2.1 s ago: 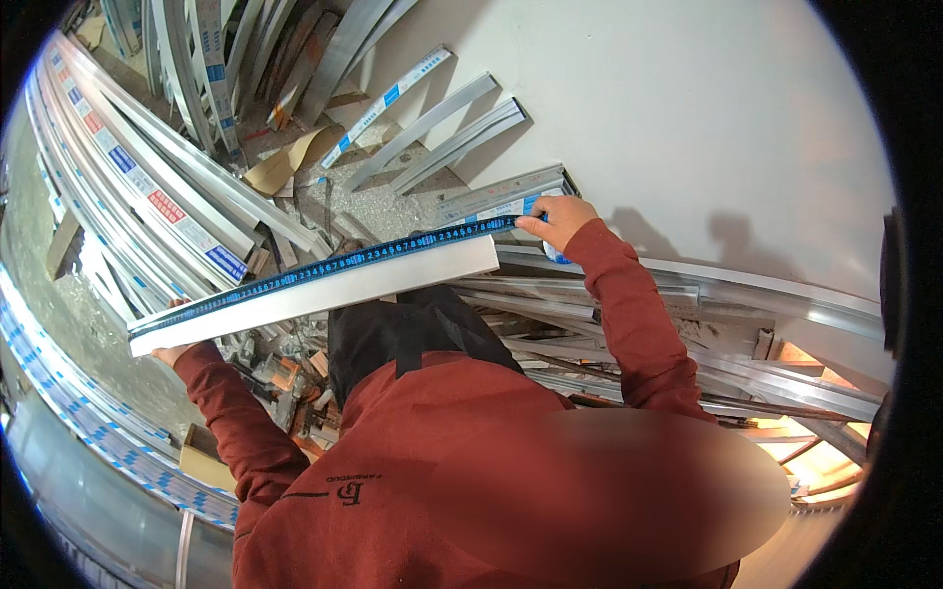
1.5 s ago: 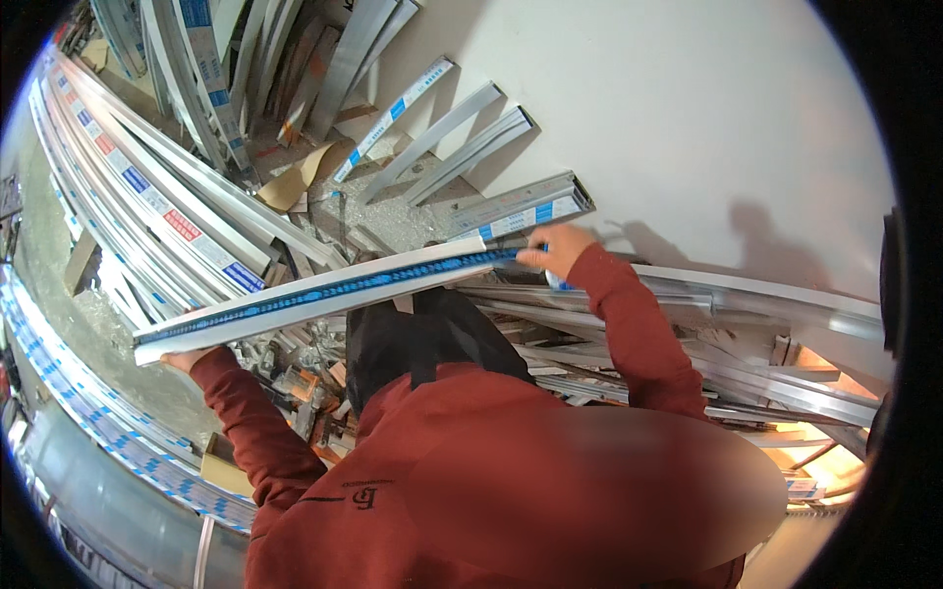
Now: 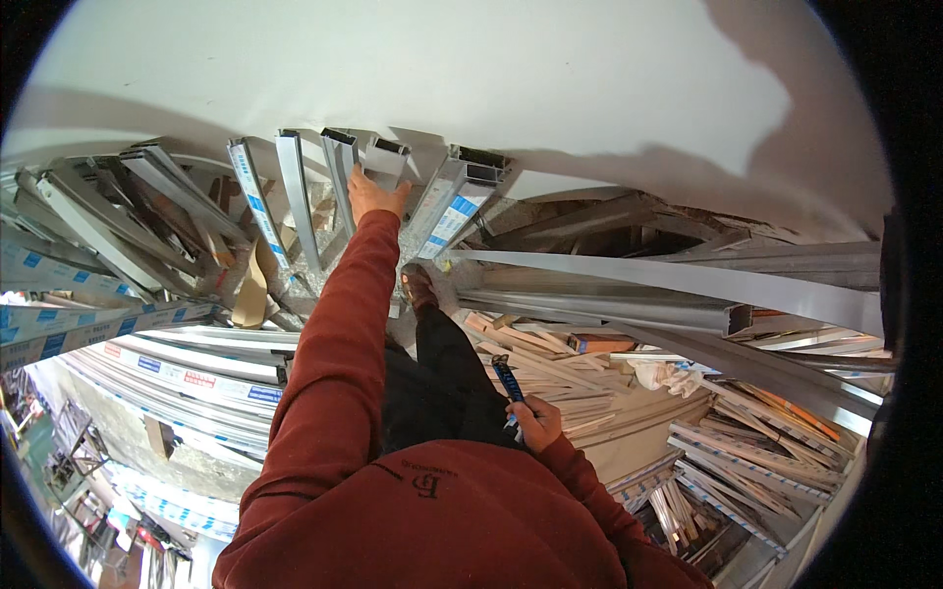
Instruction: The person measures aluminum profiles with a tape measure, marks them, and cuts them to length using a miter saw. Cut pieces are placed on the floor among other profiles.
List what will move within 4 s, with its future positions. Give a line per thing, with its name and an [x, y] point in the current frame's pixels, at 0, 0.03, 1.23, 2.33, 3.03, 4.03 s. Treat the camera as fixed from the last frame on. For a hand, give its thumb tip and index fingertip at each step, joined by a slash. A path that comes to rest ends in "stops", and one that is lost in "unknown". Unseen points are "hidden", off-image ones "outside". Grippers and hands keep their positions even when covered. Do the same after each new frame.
blue tape measure: [520, 423] [521, 422] [492, 401] [358, 342] [344, 269] [318, 434]
rectangular aluminum tube: [383, 171] [385, 168] [397, 197] [397, 197] [397, 197] hidden
aluminum profile with blue-labeled film: [258, 209] [258, 209] [264, 157] [295, 435] [442, 459] [555, 394]
left hand: [404, 185]/[355, 171] [404, 186]/[357, 172] [265, 170]/[244, 164] [290, 451]/[272, 457] [428, 467]/[428, 479] [537, 417]/[555, 410]
right hand: [518, 403]/[509, 410] [517, 403]/[509, 410] [484, 395]/[491, 407] [320, 332]/[331, 322] [325, 291]/[332, 280] [333, 446]/[328, 432]

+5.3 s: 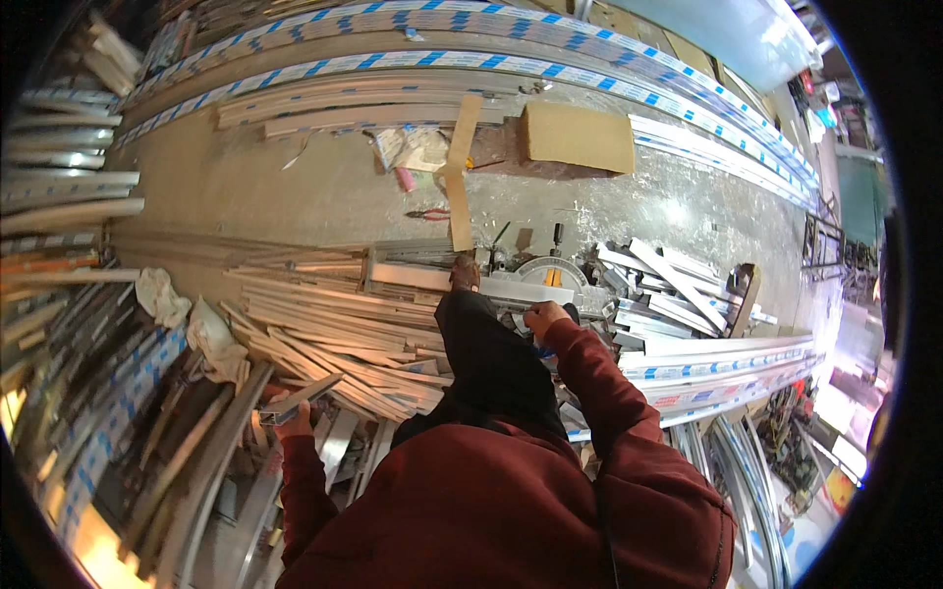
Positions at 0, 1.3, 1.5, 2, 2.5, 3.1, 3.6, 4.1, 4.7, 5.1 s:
blue tape measure: [542, 343] hidden hidden hidden hidden hidden hidden hidden [542, 248] [545, 267]
aluminum profile with blue-labeled film: [299, 399] [304, 142] [294, 155] [329, 195] [317, 210] [296, 235] [298, 186] [284, 156] [460, 42] [661, 100]
left hand: [305, 399]/[283, 388] [289, 104]/[279, 96] [284, 113]/[272, 122] [312, 161]/[296, 178] [301, 170]/[286, 190] [287, 188]/[270, 204] [287, 150]/[268, 156] [294, 114]/[283, 118] [513, 31]/[516, 15] [715, 116]/[724, 103]
right hand: [526, 318]/[529, 322] [466, 108]/[468, 123] [456, 88]/[463, 101] [492, 79]/[504, 86] [468, 74]/[481, 82] [450, 94]/[464, 101] [466, 120]/[476, 131] [466, 182]/[467, 199] [531, 247]/[521, 258] [515, 269]/[500, 271]

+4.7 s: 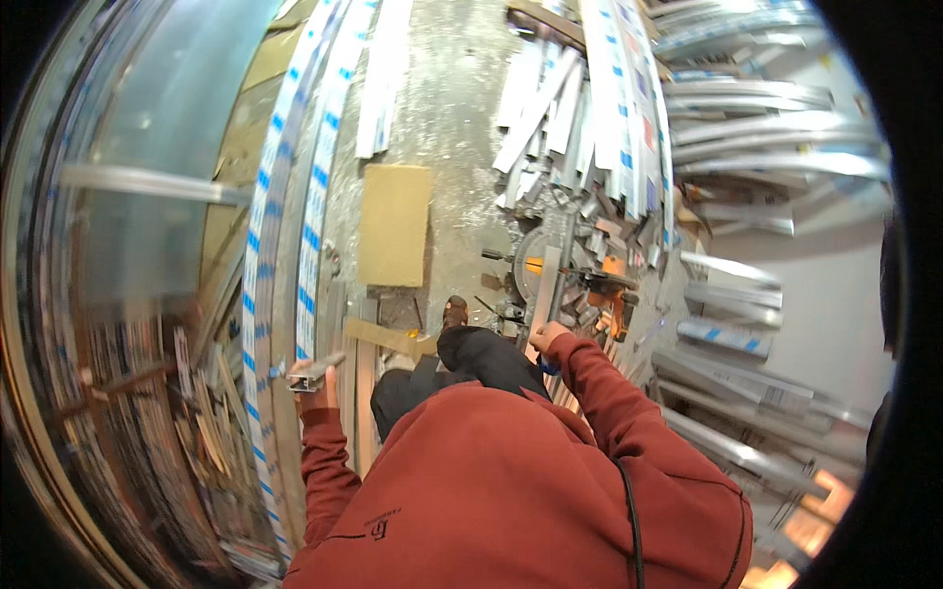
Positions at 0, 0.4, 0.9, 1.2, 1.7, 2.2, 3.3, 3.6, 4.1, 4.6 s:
blue tape measure: [548, 362] [578, 376] [543, 316] [522, 297] [487, 296] [497, 271] stops
aluminum profile with blue-labeled film: [314, 371] [387, 181] [511, 159] [492, 209] [480, 273] [490, 283] stops
plain wide aluminum profile: [547, 292] [547, 292] [547, 292] [547, 292] [547, 292] [547, 292] [547, 292] [547, 292] [549, 313] [549, 315]
left hand: [331, 371]/[308, 364] [428, 176]/[402, 148] [548, 96]/[530, 94] [539, 142]/[512, 140] [520, 224]/[506, 229] [520, 243]/[513, 247] [573, 203]/[565, 205] [594, 203]/[587, 204] [594, 210]/[595, 210] [616, 330]/[629, 320]
right hand: [531, 340]/[537, 344] [548, 356]/[546, 364] [498, 329]/[487, 341] [482, 310]/[475, 316] [469, 307]/[458, 310] [484, 292]/[477, 300] [466, 429]/[465, 423] [483, 429]/[486, 424] [526, 326]/[545, 340] [528, 324]/[544, 334]

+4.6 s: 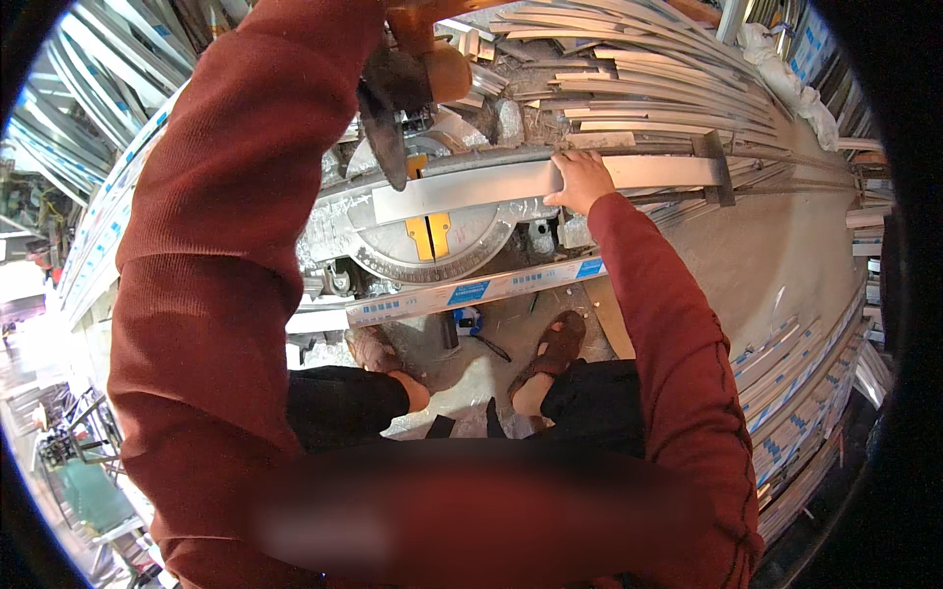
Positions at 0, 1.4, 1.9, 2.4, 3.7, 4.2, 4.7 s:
plain wide aluminum profile: [530, 180] [599, 165] [597, 165] [592, 167] [592, 166] [591, 167] [562, 171]
orange miter saw: [405, 81] [424, 168] [427, 162] [428, 164] [431, 174] [431, 175] [443, 119]
left hand: outside [542, 260]/[522, 212] [536, 270]/[522, 219] [526, 287]/[516, 237] [524, 294]/[519, 246] [524, 298]/[518, 251] [509, 126]/[493, 70]

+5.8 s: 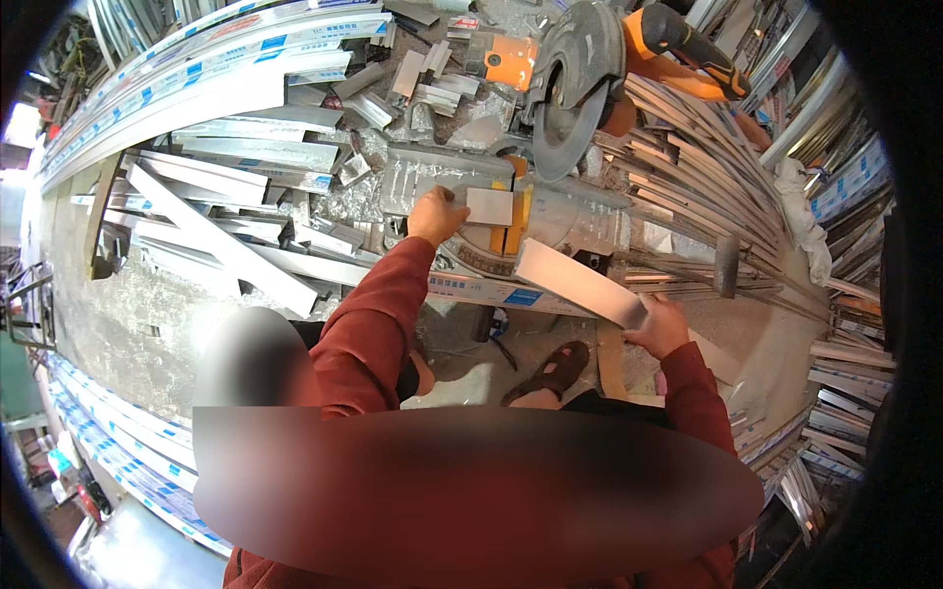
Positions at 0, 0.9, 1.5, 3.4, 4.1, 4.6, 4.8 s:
aluminum profile with blue-labeled film: [501, 294] [501, 294] [501, 294] [620, 220] [620, 221] [630, 292] [657, 320]
plain wide aluminum profile: [582, 286] [597, 291] [161, 333] hidden hidden hidden hidden
orange miter saw: [589, 88] [589, 88] [589, 88] [589, 88] [600, 121] [612, 120] [617, 123]
left hand: [465, 210]/[449, 198] [395, 227]/[369, 167] [226, 379]/[198, 377] unknown
right hand: [626, 336]/[640, 293] [609, 331]/[625, 283] [377, 355]/[333, 339] [653, 241]/[652, 218] [601, 229]/[617, 208] [622, 307]/[619, 281] [653, 326]/[650, 302]

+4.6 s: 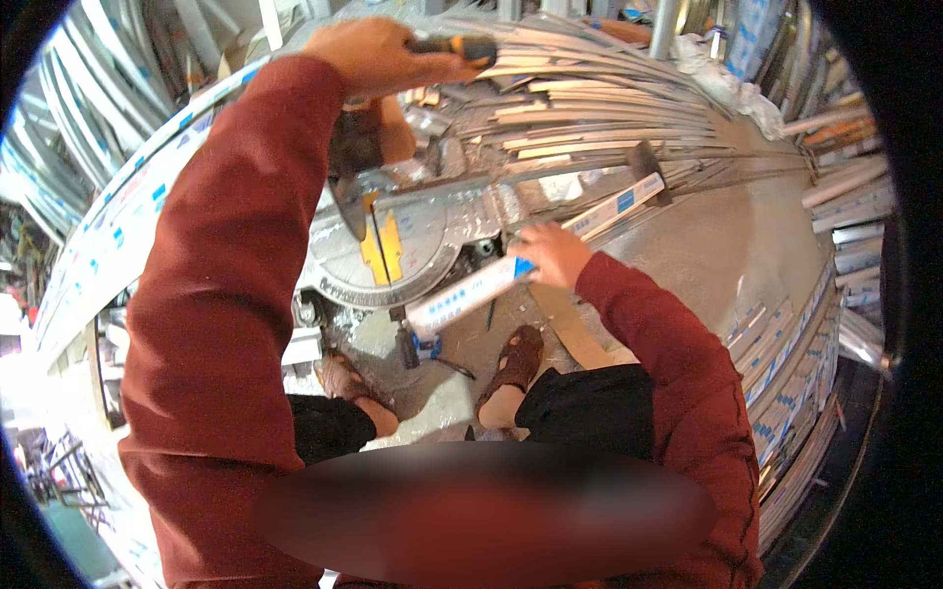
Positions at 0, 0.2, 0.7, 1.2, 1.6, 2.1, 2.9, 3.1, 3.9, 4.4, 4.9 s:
aluminum profile with blue-labeled film: [533, 258] [564, 274] [713, 194] [663, 116] [661, 103] [737, 132] outside outside outside outside outside
orange miter saw: [376, 125] [385, 123] [391, 128] [366, 99] [360, 123] [369, 127] [373, 138] [375, 153] [392, 154] [441, 228] [443, 214]
left hand: [464, 78]/[400, 66] [460, 86]/[403, 78] [468, 94]/[420, 78] [435, 37]/[403, 29] [399, 54]/[394, 39] [380, 78]/[379, 62] [410, 98]/[414, 99] [424, 113]/[429, 117] [411, 123]/[377, 117] [514, 155]/[508, 211] [541, 102]/[533, 155]
right hand: [534, 276]/[516, 253] [567, 281]/[546, 259] [674, 181]/[695, 153] [635, 117]/[653, 112] [657, 96]/[659, 100] [774, 133]/[757, 141] outside outside outside outside outside

